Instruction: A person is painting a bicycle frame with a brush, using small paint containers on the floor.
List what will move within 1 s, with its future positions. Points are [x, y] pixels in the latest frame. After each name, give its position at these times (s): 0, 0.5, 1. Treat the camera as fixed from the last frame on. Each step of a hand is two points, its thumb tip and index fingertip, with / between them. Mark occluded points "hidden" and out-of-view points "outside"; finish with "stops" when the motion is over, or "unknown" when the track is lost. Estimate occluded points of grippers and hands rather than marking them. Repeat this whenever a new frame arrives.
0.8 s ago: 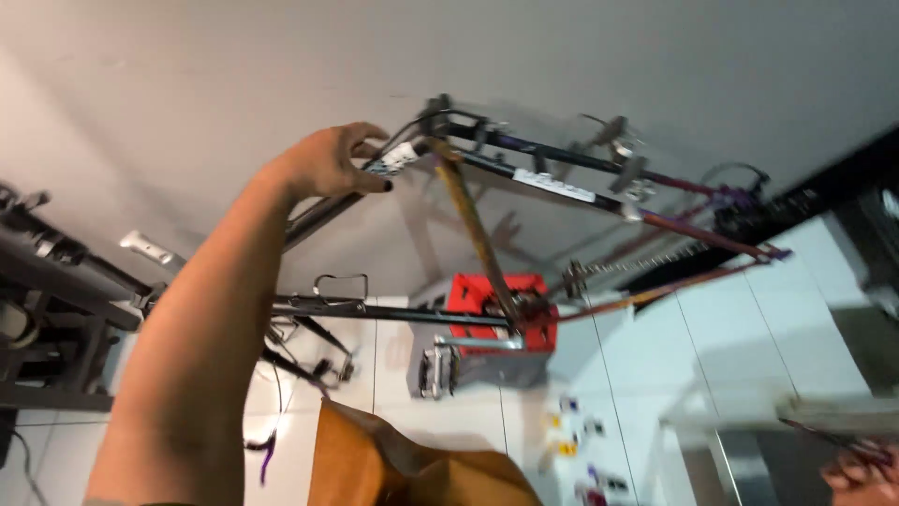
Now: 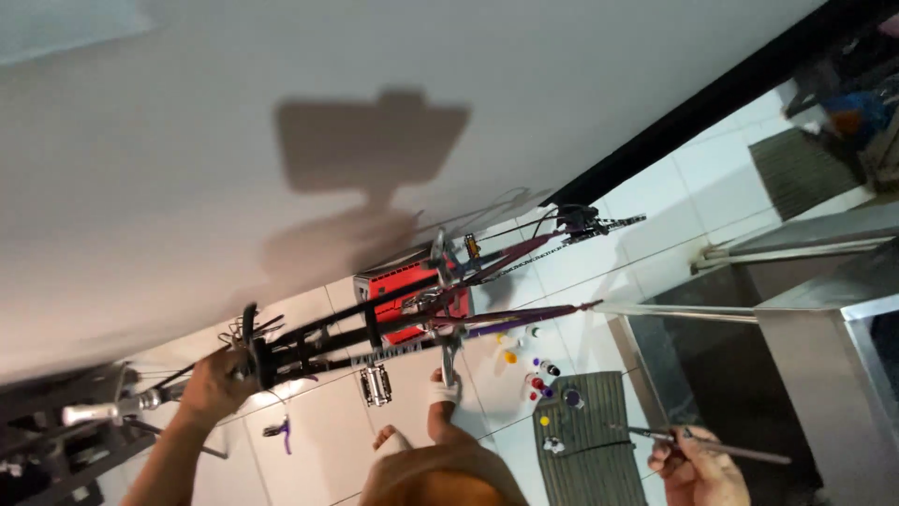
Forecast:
bicycle frame: [400, 320] [396, 343] hidden
thin paintbrush: [702, 444] [657, 274] [540, 224]
left hand: [249, 383]/[256, 357] [273, 402]/[265, 405] unknown
right hand: [687, 437]/[678, 437] [635, 270]/[633, 277] [522, 234]/[530, 237]

